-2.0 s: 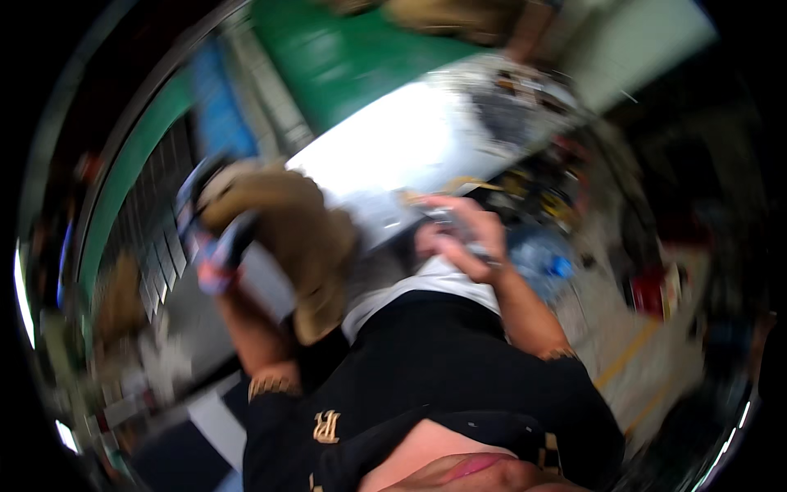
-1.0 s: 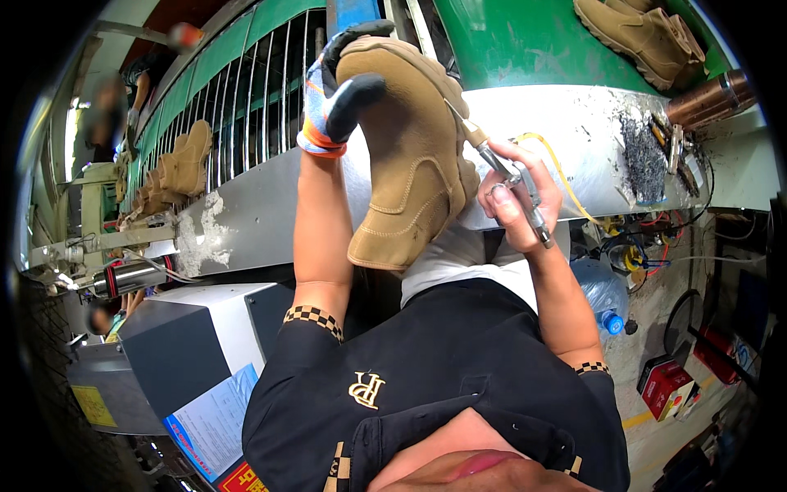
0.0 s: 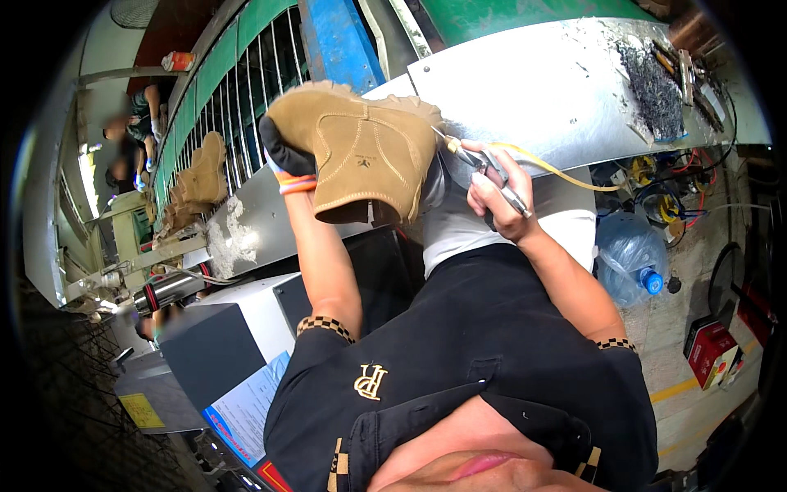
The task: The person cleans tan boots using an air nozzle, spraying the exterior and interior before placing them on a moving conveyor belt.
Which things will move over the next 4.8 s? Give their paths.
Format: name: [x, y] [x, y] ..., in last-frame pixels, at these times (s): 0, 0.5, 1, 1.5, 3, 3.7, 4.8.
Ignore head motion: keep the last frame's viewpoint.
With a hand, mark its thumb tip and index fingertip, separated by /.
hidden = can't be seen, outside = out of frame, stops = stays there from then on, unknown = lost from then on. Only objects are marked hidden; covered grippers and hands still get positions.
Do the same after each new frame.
metal air nozzle with yellow hose: [488, 175] [453, 159] [456, 170] [499, 183] [626, 129] [622, 104] [636, 99]
tan boot: [359, 150] [351, 153] [373, 160] [383, 142] [386, 131] outside outside
left hand: [264, 121]/[300, 88] [290, 206]/[308, 191] [360, 228]/[402, 224] [404, 193]/[465, 208] [270, 164]/[266, 142] outside [369, 47]/[363, 35]
right hand: [477, 179]/[464, 145] [438, 161]/[429, 132] [435, 172]/[427, 146] [479, 187]/[463, 165] [613, 129]/[615, 97] [611, 105]/[620, 73] [620, 94]/[630, 73]

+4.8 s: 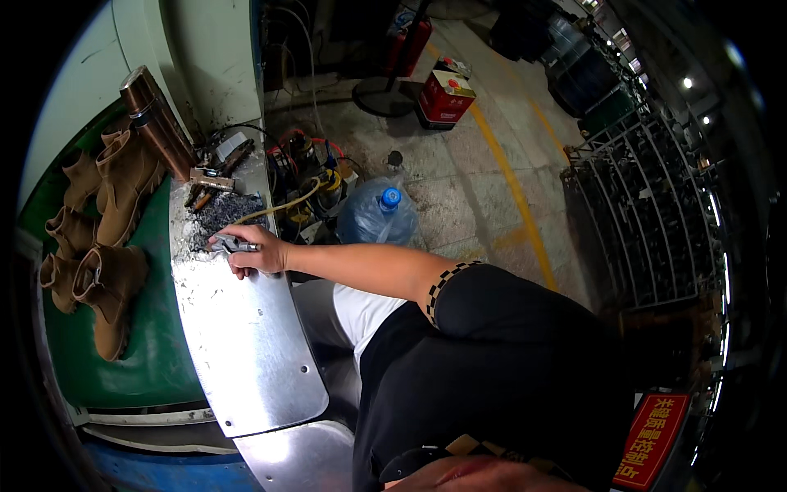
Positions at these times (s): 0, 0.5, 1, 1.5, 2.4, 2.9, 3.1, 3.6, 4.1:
metal air nozzle with yellow hose: [234, 245] [235, 251] [242, 255] [243, 241] [294, 335] [246, 429] [263, 409] [308, 392] [308, 390]
tan boot: hidden hidden outside outside [300, 491] [276, 475] [274, 471] [282, 466] [294, 475]
left hand: [202, 455]/[190, 457] [220, 463]/[209, 465] outside outside outside outside outside outside outside
right hand: [230, 263]/[213, 245] [234, 267]/[215, 249] [239, 272]/[213, 256] [239, 252]/[217, 238] [305, 347]/[266, 340] [259, 443]/[221, 453] [274, 424]/[238, 423] [315, 402]/[284, 405] [311, 403]/[285, 407]

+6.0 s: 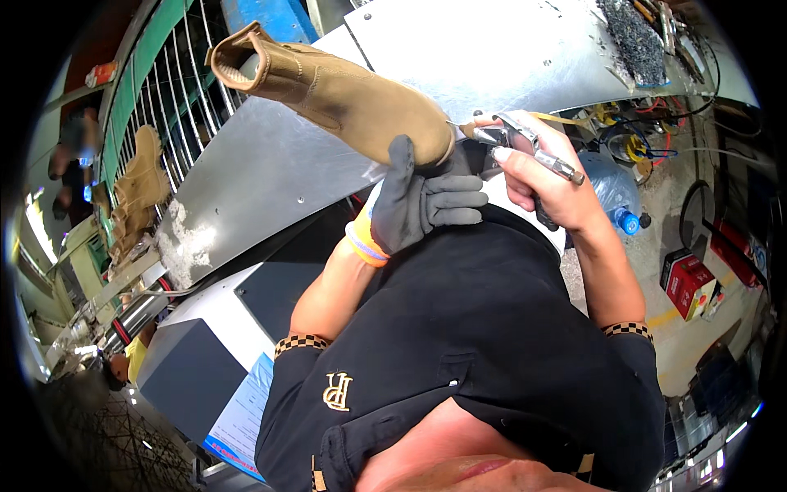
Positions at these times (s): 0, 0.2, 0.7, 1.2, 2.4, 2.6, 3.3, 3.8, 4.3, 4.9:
metal air nozzle with yellow hose: [529, 148] [541, 142] [513, 162] [603, 84] [607, 45] [608, 61] [631, 59] [619, 60] [613, 54] [644, 103]
tan boot: [141, 175] [141, 175] [141, 175] [141, 175] [141, 175] [141, 175] [155, 147] [162, 145] [262, 154] [248, 176]
left hand: [392, 137]/[463, 154] [413, 120]/[491, 143] [458, 91]/[502, 121] [229, 141]/[197, 94] outside [352, 43]/[348, 16] [137, 136]/[137, 147] [182, 181]/[189, 188] [278, 220]/[253, 200] [246, 132]/[205, 109]
right hand: [500, 154]/[479, 131] [512, 150]/[494, 125] [495, 165]/[498, 118] [597, 87]/[587, 47] [601, 46]/[597, 22] [606, 43]/[605, 19] [626, 38]/[626, 15] [612, 32]/[614, 9] [602, 37]/[602, 9] [633, 96]/[637, 68]

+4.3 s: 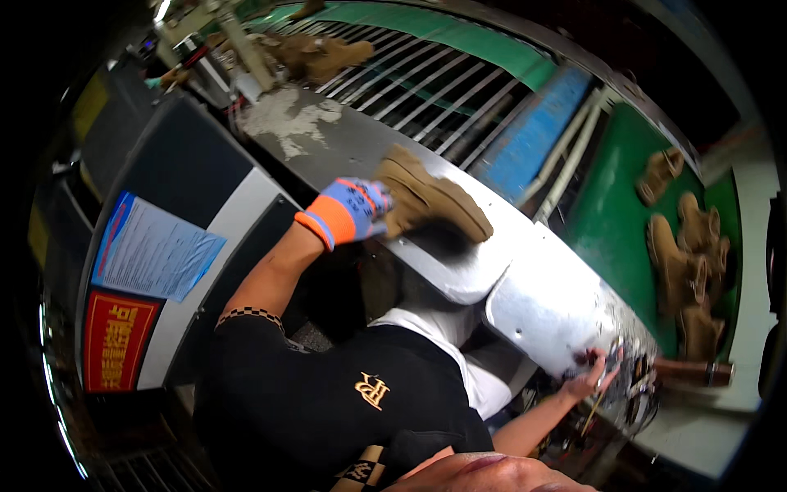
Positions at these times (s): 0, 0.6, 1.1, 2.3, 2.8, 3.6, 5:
metal air nozzle with yellow hose: [598, 369] [587, 403] [552, 357] [514, 319] [500, 323] [494, 291] [528, 353]
tan boot: [427, 199] [444, 212] [501, 250] [501, 230] [473, 227] [435, 216] [489, 244]
left hand: [384, 231]/[393, 204] [465, 198]/[486, 169] [506, 221]/[526, 164] [528, 154]/[546, 148] [477, 126]/[500, 130] [377, 212]/[379, 216] [504, 282]/[507, 338]
right hand: [603, 357]/[618, 346] [586, 394]/[602, 385] [543, 357]/[563, 334] [503, 310]/[522, 291] [491, 320]/[505, 301] [487, 284]/[502, 266] [518, 343]/[522, 331]

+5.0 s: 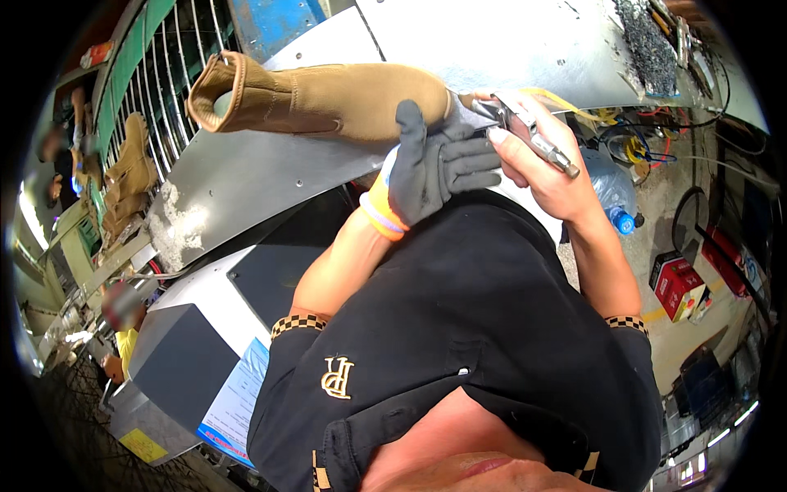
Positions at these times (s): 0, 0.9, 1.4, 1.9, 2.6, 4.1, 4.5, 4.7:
metal air nozzle with yellow hose: [523, 133] [475, 45] [459, 107] [620, 59] [629, 69] [630, 61] [625, 49] [623, 46]
tan boot: [322, 101] [329, 121] [337, 117] [337, 109] hidden hidden hidden hidden
tan boot: [133, 160] [133, 160] [133, 160] [133, 160] [133, 160] [247, 121] [248, 142] [249, 132]
left hand: [391, 102]/[488, 126] [243, 160]/[221, 122] [246, 148]/[245, 126] [239, 153]/[240, 135] outside [268, 175]/[252, 163] [296, 102]/[242, 60] [316, 83]/[282, 39]
right hand: [495, 138]/[487, 113] [453, 59]/[440, 54] [442, 112]/[436, 77] [607, 55]/[617, 36] [620, 65]/[627, 51] [624, 50]/[619, 47] [622, 47]/[618, 42] [616, 48]/[615, 37]

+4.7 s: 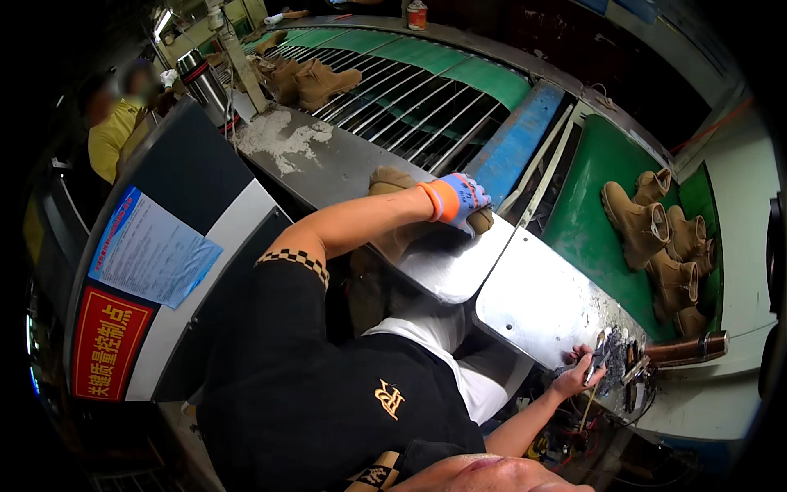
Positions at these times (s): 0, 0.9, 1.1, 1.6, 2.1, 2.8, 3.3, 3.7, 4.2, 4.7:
metal air nozzle with yellow hose: [595, 359] [544, 326] [555, 257] [529, 290] [489, 322] [485, 289] [483, 295] [488, 319] [515, 356] [509, 354]
tan boot: [424, 203] [495, 243] [498, 240] [494, 233] [472, 237] [430, 223] [442, 238] [465, 239] [471, 246] [466, 253]
left hand: [468, 234]/[486, 202] [512, 214]/[531, 167] [517, 208]/[535, 167] [514, 189]/[531, 163] [470, 152]/[484, 155] [365, 198]/[374, 203] [388, 252]/[392, 273] [438, 271]/[441, 307] [489, 297]/[488, 346] [524, 303]/[515, 340]
right hand: [590, 358]/[595, 354] [535, 327]/[552, 300] [537, 264]/[556, 232] [515, 291]/[534, 269] [482, 320]/[494, 302] [479, 282]/[491, 268] [476, 289]/[489, 276] [479, 313]/[490, 298] [504, 350]/[511, 338] [501, 347]/[523, 337]

